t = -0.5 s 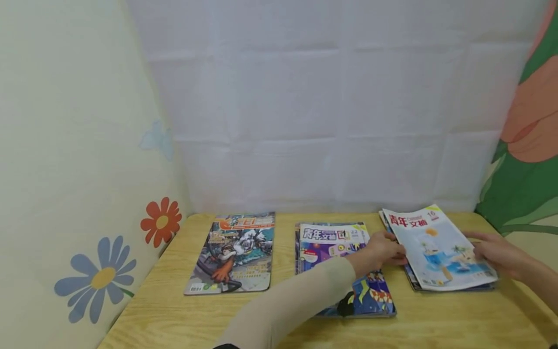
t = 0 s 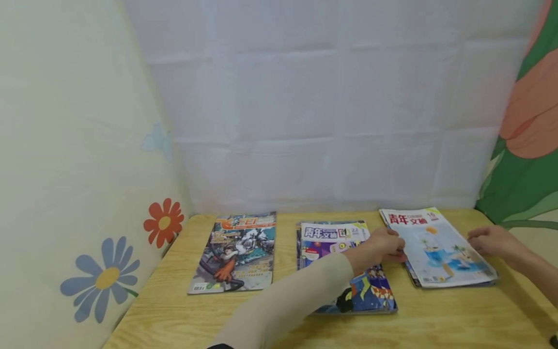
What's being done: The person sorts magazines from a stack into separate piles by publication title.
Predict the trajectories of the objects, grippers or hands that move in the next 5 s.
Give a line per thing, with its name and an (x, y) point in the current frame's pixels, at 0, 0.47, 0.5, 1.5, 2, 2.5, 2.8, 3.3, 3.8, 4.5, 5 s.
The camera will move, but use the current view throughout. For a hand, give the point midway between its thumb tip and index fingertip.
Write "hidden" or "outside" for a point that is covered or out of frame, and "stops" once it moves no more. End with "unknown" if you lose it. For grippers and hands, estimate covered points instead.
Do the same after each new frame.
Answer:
purple cartoon cover magazine: (344, 263) (344, 263) (344, 263) (344, 263) (344, 263) (344, 264) (345, 265) (345, 264) (346, 259) (342, 247) (344, 236)
left hand: (382, 239) (363, 239) (361, 238) (299, 236) (283, 241) (282, 245) (283, 246) (289, 250) (289, 249) (289, 241) (294, 232)

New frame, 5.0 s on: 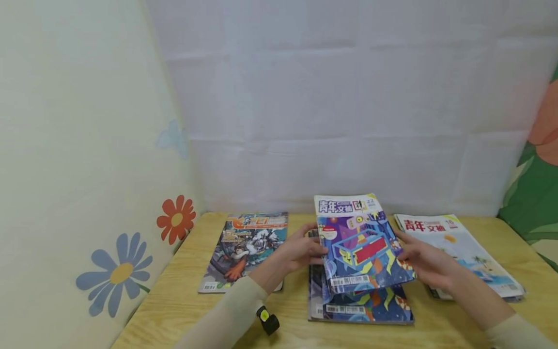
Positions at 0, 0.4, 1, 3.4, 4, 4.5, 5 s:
purple cartoon cover magazine: (359, 242) (369, 243) (396, 249) (463, 256) stops
left hand: (305, 234) (313, 236) (339, 240) (392, 243) (370, 245) (340, 249) (312, 248)
right hand: (377, 241) (386, 245) (410, 252) (466, 246) (419, 237) (387, 241) (372, 243)

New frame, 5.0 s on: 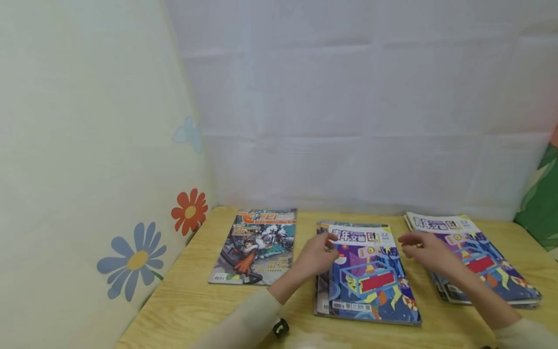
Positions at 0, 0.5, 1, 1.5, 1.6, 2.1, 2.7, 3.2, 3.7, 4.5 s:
purple cartoon cover magazine: (371, 272) (370, 272) (374, 271) (377, 270) (377, 269) (371, 260) (372, 248) (378, 241) (406, 240) (451, 246)
left hand: (320, 245) (314, 245) (313, 236) (323, 243) (322, 242) (315, 234) (309, 229) (318, 227) (345, 228) (388, 227)
right hand: (380, 243) (377, 255) (380, 259) (380, 259) (380, 259) (376, 246) (382, 225) (389, 228) (416, 230) unknown

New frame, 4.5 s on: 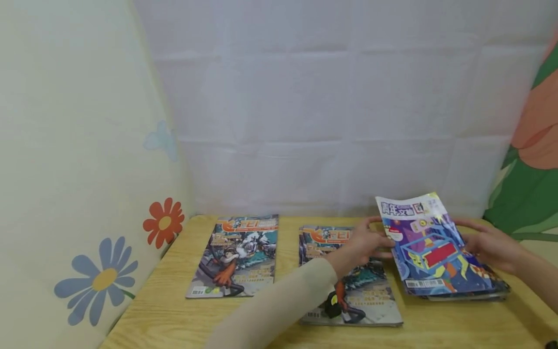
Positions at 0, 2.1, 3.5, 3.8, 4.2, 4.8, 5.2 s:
purple cartoon cover magazine: (430, 246) (450, 254) stops
left hand: (370, 229) (365, 235) (293, 242) (283, 238) (281, 242) (282, 246) (283, 250)

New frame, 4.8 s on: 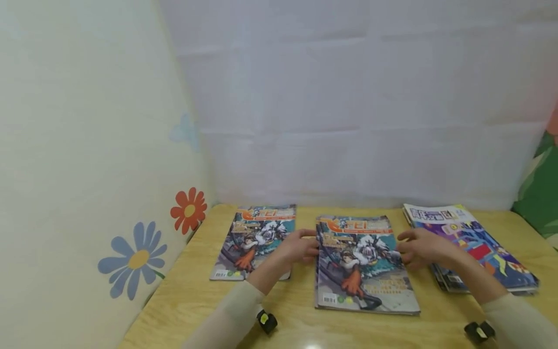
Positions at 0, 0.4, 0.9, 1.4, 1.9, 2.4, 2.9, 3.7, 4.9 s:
FEI comic magazine with orange title: (362, 262) (363, 260) (363, 259) (364, 258) (356, 251) (325, 243) (292, 238) (262, 232) (258, 242)
left hand: (298, 236) (300, 239) (303, 243) (304, 242) (295, 235) (268, 227) (242, 222) (216, 219) (213, 230)
right hand: (377, 241) (378, 242) (378, 242) (378, 240) (370, 232) (341, 225) (309, 225) (280, 214) (278, 226)

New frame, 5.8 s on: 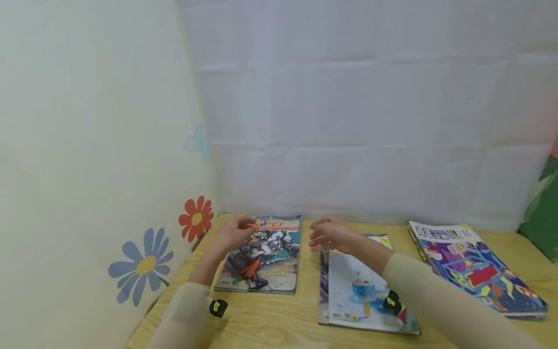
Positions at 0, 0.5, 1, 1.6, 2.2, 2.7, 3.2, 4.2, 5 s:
white magazine with blue popsicle cover: (366, 282) (366, 282) (366, 282) (366, 282) (369, 272) (373, 271) (377, 268) (396, 247) (424, 253)
left hand: (238, 224) (263, 233) (284, 247) (303, 253) (311, 254) (316, 253) (318, 255) (322, 241) (360, 244)
right hand: (294, 229) (311, 239) (329, 251) (363, 256) (372, 264) (374, 263) (374, 262) (394, 240) (431, 251)

